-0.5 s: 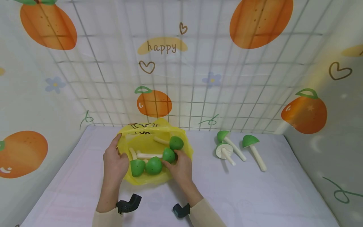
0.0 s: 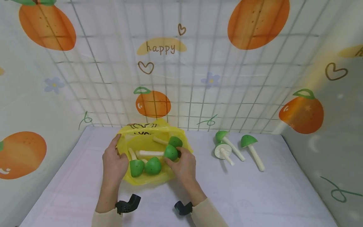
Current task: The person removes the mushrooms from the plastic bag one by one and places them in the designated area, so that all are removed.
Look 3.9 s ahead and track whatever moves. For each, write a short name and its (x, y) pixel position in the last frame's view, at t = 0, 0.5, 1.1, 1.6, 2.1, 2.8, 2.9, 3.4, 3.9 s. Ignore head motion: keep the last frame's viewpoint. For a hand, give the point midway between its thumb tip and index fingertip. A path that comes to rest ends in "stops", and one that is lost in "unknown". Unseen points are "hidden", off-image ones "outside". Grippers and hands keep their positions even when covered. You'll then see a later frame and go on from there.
green-capped toy mushroom: (163, 153) (169, 146) (191, 138) (219, 135) (237, 138) (251, 148) (252, 149) (252, 153) (250, 155)
right hand: (183, 152) (188, 145) (209, 137) (235, 135) (252, 138) (267, 146) (268, 148) (269, 151) (267, 153)

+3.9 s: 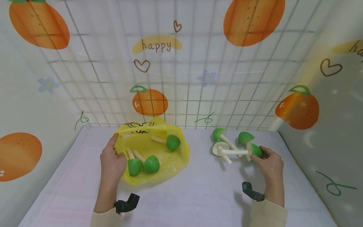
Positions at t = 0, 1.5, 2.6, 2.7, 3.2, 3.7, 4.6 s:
right hand: (264, 150) (261, 149) (239, 133) (233, 132) (210, 133) (187, 141) (166, 156)

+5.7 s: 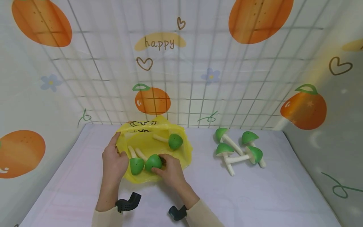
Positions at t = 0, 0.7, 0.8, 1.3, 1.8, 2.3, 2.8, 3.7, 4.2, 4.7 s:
green-capped toy mushroom: (150, 161) (153, 158) (154, 158) (161, 153) (178, 148) (196, 144) (218, 146) (241, 147) (247, 156) (259, 165)
right hand: (168, 159) (171, 156) (173, 155) (180, 151) (196, 145) (215, 142) (236, 143) (260, 146) (267, 154) (277, 164)

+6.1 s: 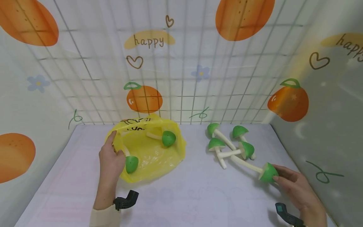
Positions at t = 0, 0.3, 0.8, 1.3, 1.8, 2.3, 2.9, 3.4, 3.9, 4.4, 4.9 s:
green-capped toy mushroom: (260, 170) (255, 170) stops
right hand: (279, 168) (272, 168) (270, 164) (269, 165) (270, 164) (268, 142) (213, 139) (183, 145) (159, 152) (151, 156) (145, 160)

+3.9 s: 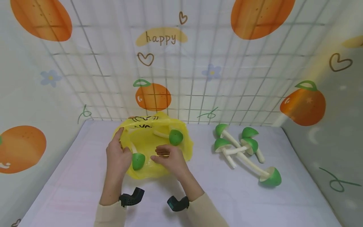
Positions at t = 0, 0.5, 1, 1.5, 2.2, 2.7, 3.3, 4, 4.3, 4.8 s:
green-capped toy mushroom: (137, 158) (137, 158) (137, 157) (136, 157) (138, 157) (145, 152) (160, 151) (185, 156) (201, 158) (219, 161)
right hand: (166, 151) (158, 154) (152, 159) (151, 159) (152, 157) (161, 151) (175, 149) (201, 155) (215, 155) (232, 158)

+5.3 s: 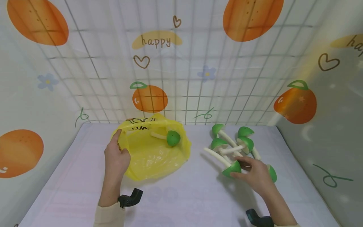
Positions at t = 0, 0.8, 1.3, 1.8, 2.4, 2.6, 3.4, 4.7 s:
green-capped toy mushroom: (228, 165) (237, 169) stops
right hand: (241, 163) (250, 167) (252, 166) (247, 158) (219, 147) (209, 145) (188, 141) (183, 137)

